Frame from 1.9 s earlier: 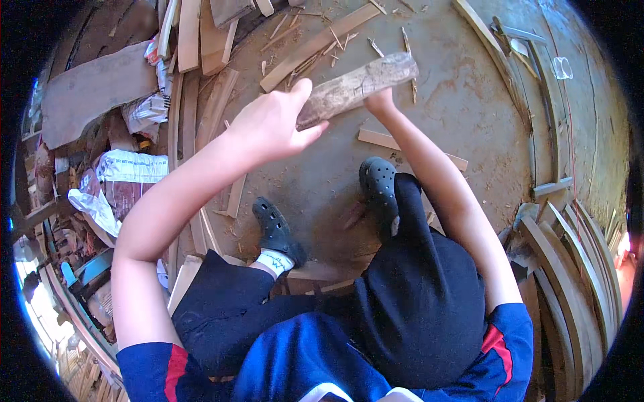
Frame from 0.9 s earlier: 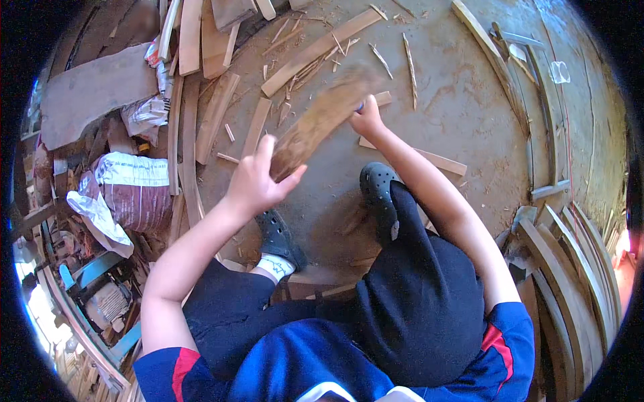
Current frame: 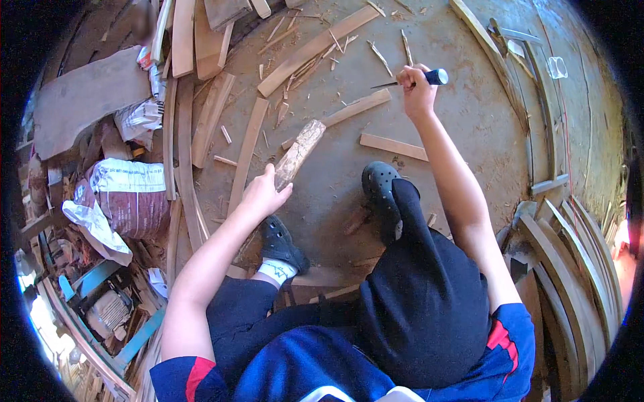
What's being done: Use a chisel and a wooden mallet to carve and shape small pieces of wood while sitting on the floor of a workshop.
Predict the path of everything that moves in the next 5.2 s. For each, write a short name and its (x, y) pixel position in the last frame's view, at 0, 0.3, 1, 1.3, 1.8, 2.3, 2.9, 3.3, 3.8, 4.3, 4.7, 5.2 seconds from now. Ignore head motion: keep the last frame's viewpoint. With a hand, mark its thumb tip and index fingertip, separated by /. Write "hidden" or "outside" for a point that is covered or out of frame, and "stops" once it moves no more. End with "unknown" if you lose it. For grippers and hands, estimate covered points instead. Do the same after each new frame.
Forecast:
rough wooden club mallet: (289, 166) (289, 163) (290, 163) (291, 163) (290, 163) (291, 162) (323, 100) (440, 96) (415, 82) (412, 55) (371, 86) (339, 121)
blue-handled chisel: (413, 80) (405, 84) (405, 80) (407, 79) (406, 80) (408, 81) (403, 78) (431, 66) (418, 71) (403, 76) (397, 82) (393, 82)
left hand: (290, 186)/(270, 171) (290, 185)/(271, 170) (290, 187)/(269, 172) (291, 186)/(270, 171) (290, 186)/(269, 173) (291, 187)/(271, 174) (332, 132)/(300, 93) (421, 125)/(412, 77) (406, 118)/(388, 68) (417, 102)/(385, 51) (366, 124)/(330, 87) (340, 150)/(311, 130)
right hand: (406, 69)/(411, 78) (390, 76)/(395, 84) (395, 69)/(401, 78) (396, 70)/(403, 79) (394, 70)/(400, 78) (396, 72)/(399, 78) (383, 70)/(386, 77) (412, 72)/(410, 64) (371, 67)/(371, 58) (376, 71)/(379, 78) (374, 73)/(374, 77) (374, 81)/(374, 83)

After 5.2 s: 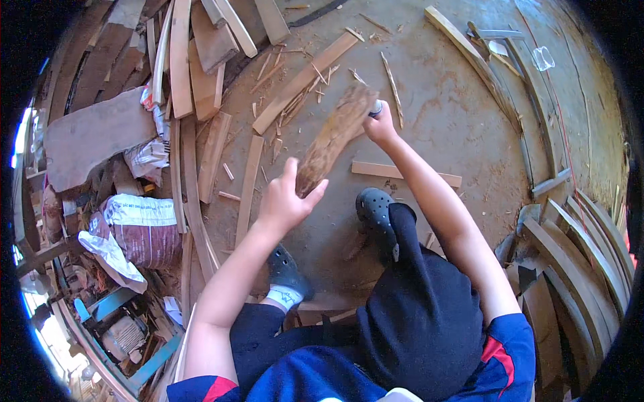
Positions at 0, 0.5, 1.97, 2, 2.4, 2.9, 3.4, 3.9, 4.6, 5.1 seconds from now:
rough wooden club mallet: (322, 156) (306, 180) (308, 178) (308, 178) (327, 121) (392, 121) (311, 189) (307, 197) stops
blue-handled chisel: (373, 109) (377, 127) (392, 110) (392, 110) (381, 100) (382, 116) (382, 133) (395, 123) (374, 122) (375, 111)
left hand: (325, 184)/(298, 166) (309, 201)/(289, 188) (310, 203)/(291, 187) (310, 202)/(290, 187) (334, 158)/(301, 121) (389, 164)/(354, 106) (313, 212)/(292, 198) (310, 216)/(289, 205) (317, 216)/(297, 208) (316, 214)/(297, 210)
right hand: (355, 110)/(356, 112) (361, 125)/(368, 131) (372, 105)/(377, 111) (371, 105)/(376, 111) (359, 99)/(366, 105) (370, 100)/(367, 98) (364, 127)/(371, 133) (379, 117)/(383, 122) (358, 118)/(362, 122) (361, 103)/(365, 108)

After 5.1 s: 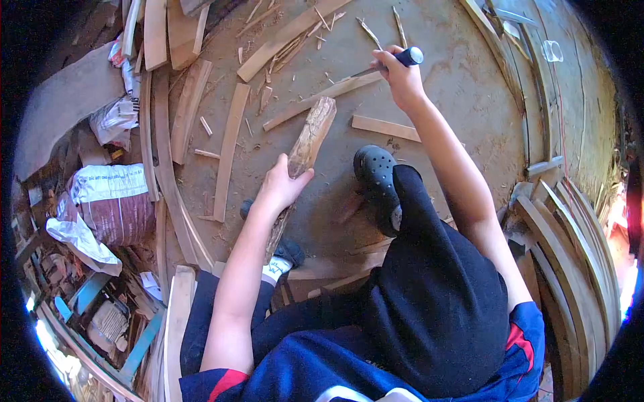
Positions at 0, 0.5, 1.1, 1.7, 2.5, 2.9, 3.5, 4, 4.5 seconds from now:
rough wooden club mallet: (304, 153) (290, 129) (293, 108) (287, 119) (334, 107) (330, 122) (318, 111) (309, 127) (284, 161)
blue-handled chisel: (390, 63) (373, 61) (370, 57) (374, 57) (380, 72) hidden hidden hidden (360, 110)
left hand: (312, 171)/(289, 166) (297, 153)/(272, 137) (289, 167)/(258, 117) (301, 173)/(282, 139) (329, 149)/(294, 115) (325, 167)/(294, 130) (318, 173)/(284, 139) (311, 170)/(281, 145) (295, 181)/(275, 178)
right hand: (375, 52)/(379, 59) (347, 60)/(352, 66) (348, 55)/(354, 64) (349, 57)/(354, 64) (348, 61)/(351, 66) (350, 59)/(349, 61) (323, 67)/(326, 68) (327, 70)/(329, 66) (343, 105)/(352, 110)

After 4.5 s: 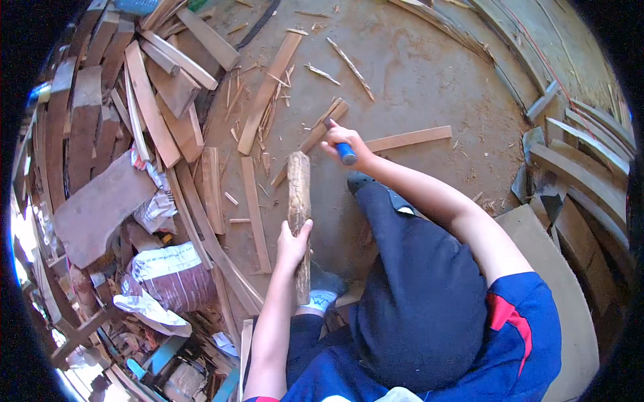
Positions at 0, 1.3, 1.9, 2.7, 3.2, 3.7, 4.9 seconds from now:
rough wooden club mallet: (299, 209) (302, 196) (303, 197) (301, 197) (269, 160) (284, 167) (300, 200)
blue-handled chisel: (339, 144) (333, 109) (331, 107) (324, 104) (312, 107) hidden (338, 145)
left hand: (311, 222)/(298, 225) (313, 207)/(292, 209) (315, 208)/(296, 212) (314, 209)/(296, 210) (285, 194)/(254, 185) (291, 197)/(266, 190) (309, 216)/(286, 213)
right hand: (324, 146)/(333, 147) (315, 105)/(326, 112) (312, 106)/(322, 113) (302, 108)/(311, 114) (283, 116)/(296, 120) (286, 118)/(290, 122) (320, 148)/(330, 150)

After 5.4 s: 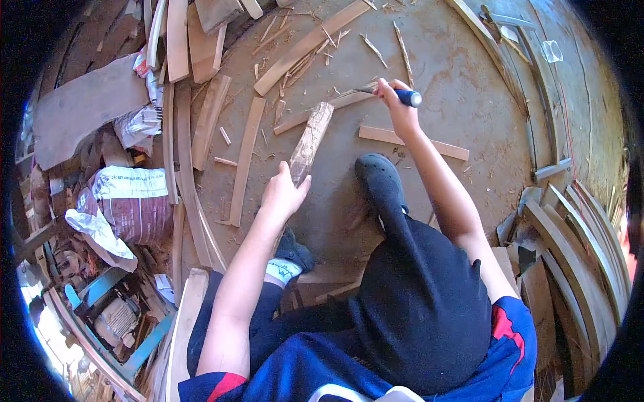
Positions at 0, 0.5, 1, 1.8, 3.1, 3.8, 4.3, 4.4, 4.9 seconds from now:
rough wooden club mallet: (303, 159) (303, 159) (301, 121) (309, 122) (311, 124) (317, 122) (317, 119) stops
blue-handled chisel: (390, 94) (380, 91) (368, 67) (379, 72) (379, 69) (381, 67) (375, 63) stops
left hand: (310, 179)/(284, 170) (309, 179)/(285, 171) (312, 150)/(277, 135) (316, 148)/(279, 131) (325, 150)/(291, 132) (327, 154)/(289, 132) (320, 154)/(284, 129) (320, 153)/(288, 133) (318, 156)/(287, 136)
right hand: (380, 83)/(378, 95) (362, 80)/(365, 91) (347, 64)/(355, 69) (360, 62)/(363, 73) (360, 59)/(366, 67) (360, 60)/(364, 67) (350, 59)/(358, 71) (351, 61)/(358, 72) (357, 70)/(357, 65)

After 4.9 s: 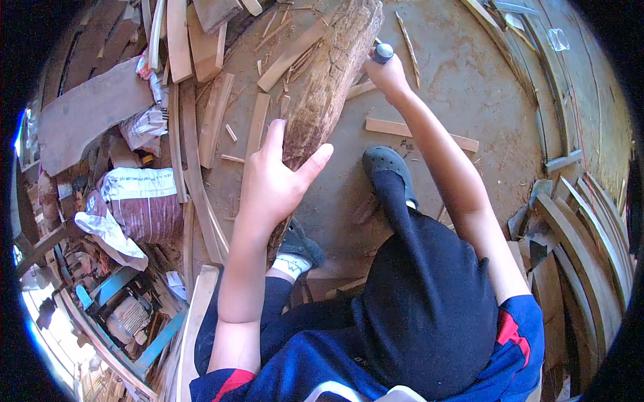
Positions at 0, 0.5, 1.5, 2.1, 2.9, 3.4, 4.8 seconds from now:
rough wooden club mallet: (313, 116) (312, 116) (326, 117) (330, 156) (328, 163) stops
blue-handled chisel: (379, 55) (379, 56) (375, 65) (388, 116) (385, 123) (388, 119) (405, 68)
short split wooden slat: (355, 90) (355, 90) (355, 90) (355, 90) (323, 106) (371, 82) (354, 89)
left hand: (322, 151)/(290, 131) (326, 150)/(285, 129) (337, 149)/(306, 134) (330, 182)/(311, 168) (375, 85)/(370, 82) (369, 83)/(364, 80) (355, 80)/(359, 71)
right hand: (361, 62)/(361, 57) (361, 59)/(361, 57) (351, 68)/(359, 70) (373, 115)/(379, 118) (373, 128)/(381, 130) (378, 124)/(383, 127) (377, 74)/(379, 63)

